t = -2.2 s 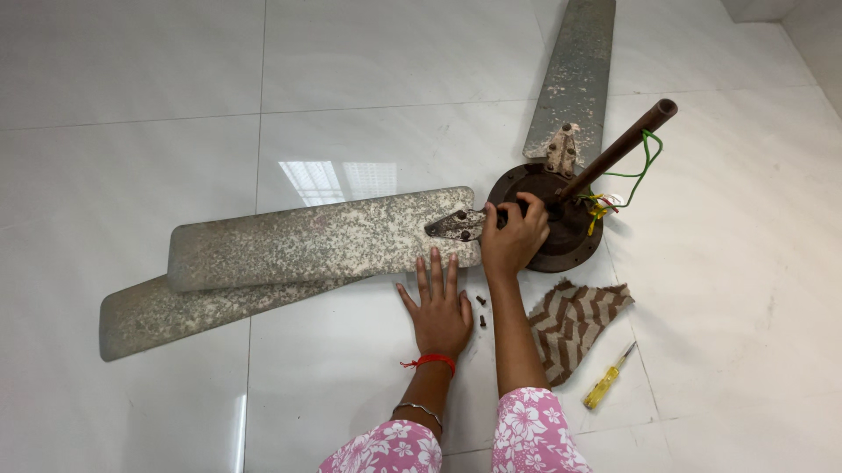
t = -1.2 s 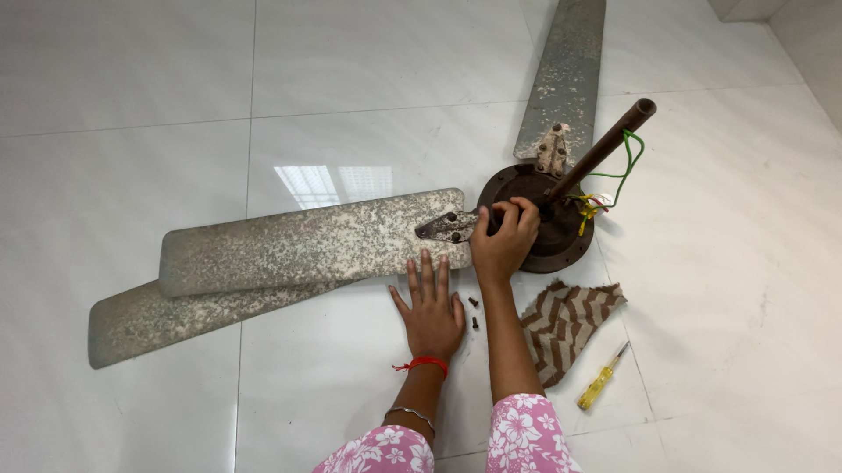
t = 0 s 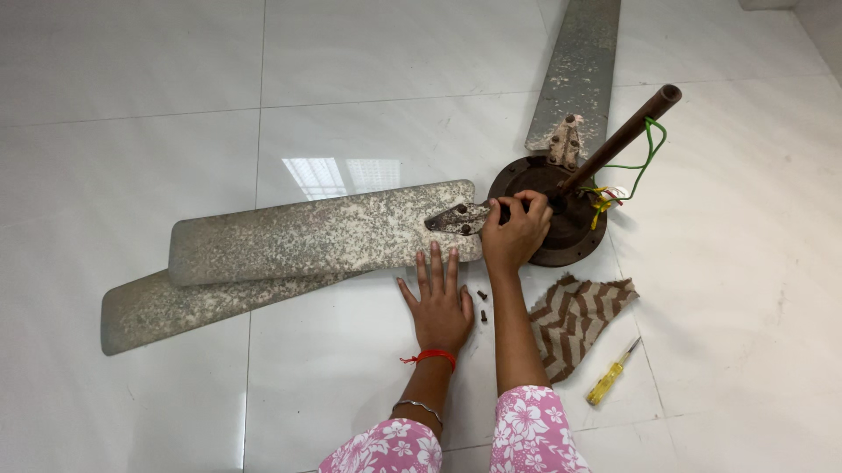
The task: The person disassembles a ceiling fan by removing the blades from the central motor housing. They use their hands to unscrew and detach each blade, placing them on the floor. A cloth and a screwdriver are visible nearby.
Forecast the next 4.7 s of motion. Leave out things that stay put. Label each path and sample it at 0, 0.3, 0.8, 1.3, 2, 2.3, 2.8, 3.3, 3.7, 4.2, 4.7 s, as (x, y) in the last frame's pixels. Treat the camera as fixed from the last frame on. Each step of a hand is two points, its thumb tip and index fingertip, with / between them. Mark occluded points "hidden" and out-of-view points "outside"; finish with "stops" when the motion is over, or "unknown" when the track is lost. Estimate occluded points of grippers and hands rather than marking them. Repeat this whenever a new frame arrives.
right hand: (494, 201)/(501, 205) (495, 201)/(499, 196) (494, 201)/(497, 199) (494, 204)/(501, 200) (496, 203)/(500, 200) (494, 201)/(501, 202) (495, 203)/(508, 197) (512, 210)/(503, 212) (510, 212)/(500, 213) (504, 210)/(497, 211) (465, 186)/(468, 174)

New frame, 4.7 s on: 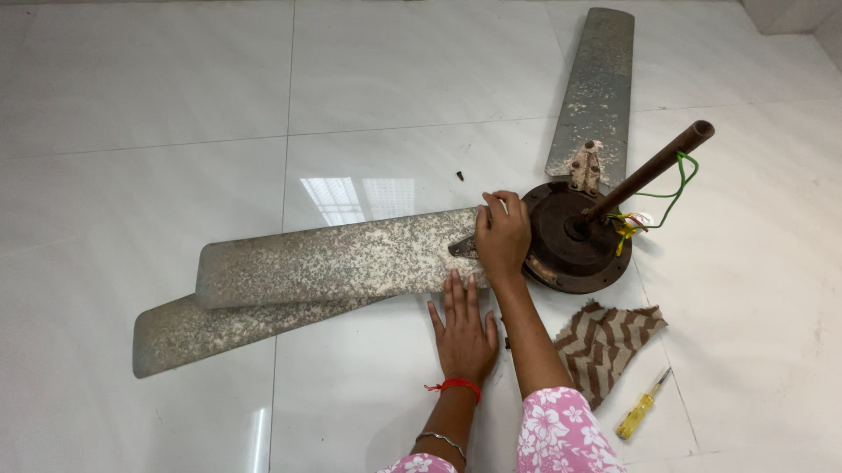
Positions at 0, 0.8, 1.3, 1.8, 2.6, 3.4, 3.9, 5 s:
small dark screw: (459, 175) (471, 178) (478, 180) (500, 219) (509, 304) (521, 330) stops
left hand: (488, 313)/(469, 277) (463, 194)/(452, 176) (458, 193)/(455, 183) (461, 200)/(458, 206) (483, 315)/(480, 279) (487, 312)/(476, 275) stops
right hand: (482, 209)/(485, 197) (457, 201)/(454, 183) (468, 189)/(464, 177) (495, 234)/(494, 217) (505, 308)/(509, 293) (511, 247)/(523, 243) (513, 245)/(522, 247) (514, 243)/(516, 245)

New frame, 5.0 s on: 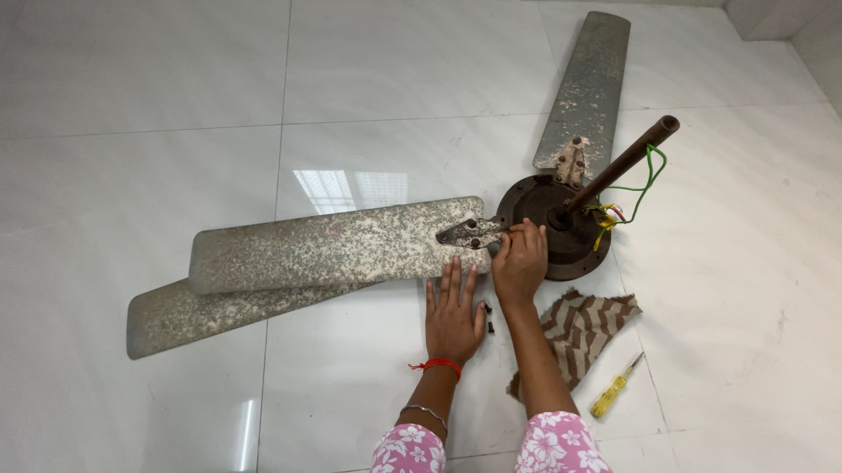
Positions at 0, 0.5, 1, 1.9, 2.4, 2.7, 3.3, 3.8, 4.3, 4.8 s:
white-speckled fan blade: (345, 246) (345, 246) (338, 238) (344, 217) (348, 207) (366, 181) (342, 219) (347, 230) stops
gray fan blade with pale bracket: (585, 96) (585, 96) (585, 96) (585, 96) (585, 96) (612, 105) (630, 106) (649, 116) stops
small dark screw: (507, 233) (504, 233) (506, 233) (506, 232) (502, 228) (505, 222) (504, 215) stops
left hand: (481, 303)/(472, 265) (481, 304)/(477, 274) (438, 269)/(442, 275) (436, 260)/(395, 253) (438, 260)/(403, 246) (440, 267)/(422, 238) (440, 250)/(437, 252) (435, 245)/(429, 260) (431, 245)/(431, 257) (438, 249)/(434, 249)
right hand: (506, 234)/(508, 237) (505, 236)/(512, 232) (503, 236)/(515, 235) (502, 236)/(515, 233) (498, 231)/(514, 231) (502, 223)/(515, 228) (503, 217)/(512, 221) (503, 215)/(515, 219) stops

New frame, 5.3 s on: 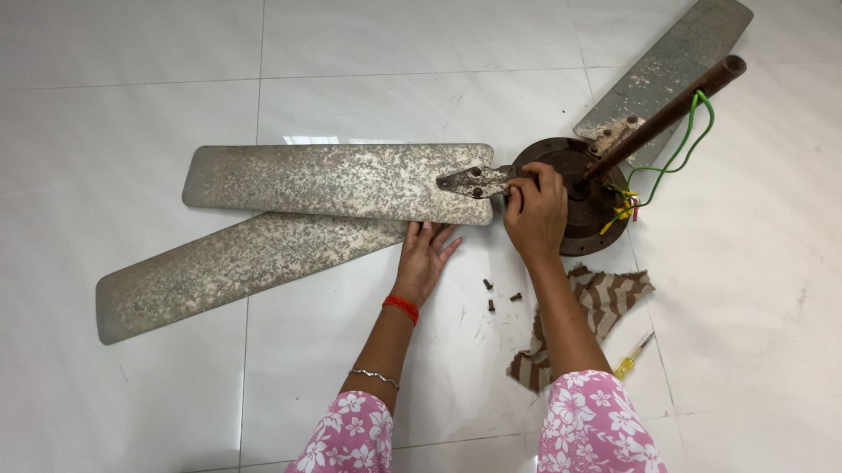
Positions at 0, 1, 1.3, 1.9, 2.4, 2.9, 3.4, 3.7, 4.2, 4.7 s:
left hand: (428, 221)/(424, 206) (421, 213)/(411, 206) (417, 213)/(416, 203) (416, 215)/(418, 203) (406, 215)/(425, 208) (403, 214)/(411, 205) stops

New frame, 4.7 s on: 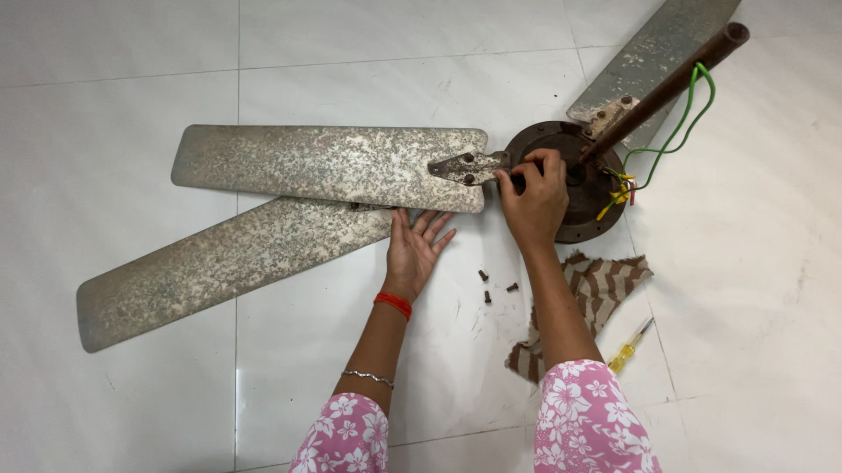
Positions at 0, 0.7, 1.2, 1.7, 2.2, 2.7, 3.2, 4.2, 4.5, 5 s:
small dark screw: (505, 172) (503, 170) (505, 170) (506, 169) (505, 170) (505, 173) (508, 170) (508, 177) (496, 152) (471, 153)
left hand: (391, 208)/(401, 202) (391, 209)/(401, 201) (392, 209)/(402, 200) (393, 209)/(404, 202) (393, 211)/(404, 202) (393, 212)/(406, 201) (396, 211)/(407, 203) (398, 212)/(411, 201) (428, 217)/(417, 204) (434, 216)/(432, 204)
right hand: (497, 173)/(515, 178) (501, 172)/(510, 171) (505, 171)/(512, 170) (505, 172)/(510, 170) (499, 172)/(517, 173) (512, 173)/(509, 172) (504, 172)/(519, 175) (522, 178)/(516, 179) (495, 157)/(501, 151) (474, 155)/(469, 151)

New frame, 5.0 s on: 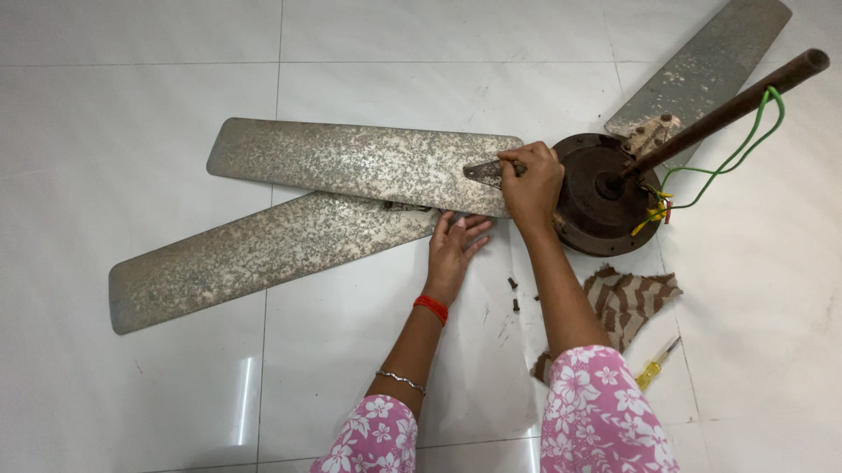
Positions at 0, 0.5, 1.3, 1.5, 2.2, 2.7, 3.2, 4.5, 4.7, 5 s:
white-speckled fan blade: (371, 164) (370, 167) (361, 192) (333, 232) (311, 256) (264, 269) stops
brown fan motor with downrod: (604, 194) (604, 194) (604, 194) (604, 194) (604, 194) (616, 189) (609, 187) (600, 216) (585, 229) (584, 226)
gray fan blade with pale bracket: (700, 72) (700, 72) (700, 72) (700, 72) (700, 72) (700, 72) (622, 54) (348, 183) (347, 233) (352, 232)
small dark screw: (501, 158) (507, 278) (527, 281) stops
left hand: (461, 220)/(457, 207) (454, 217)/(465, 215) (434, 207)/(439, 212) (400, 226)/(407, 232) (440, 242)/(436, 262) (547, 189)/(524, 178) (564, 219)/(529, 209) (474, 237)/(479, 243) (468, 263)/(473, 269) (490, 308)/(475, 281)
right hand: (505, 160)/(501, 156) (510, 282)/(513, 277) (496, 201)/(489, 204) (458, 206)/(448, 211) (442, 220)/(447, 246) (549, 208)/(616, 196) (578, 219)/(625, 192) (624, 220)/(620, 197) (615, 226)/(617, 197) (613, 224)/(615, 197)

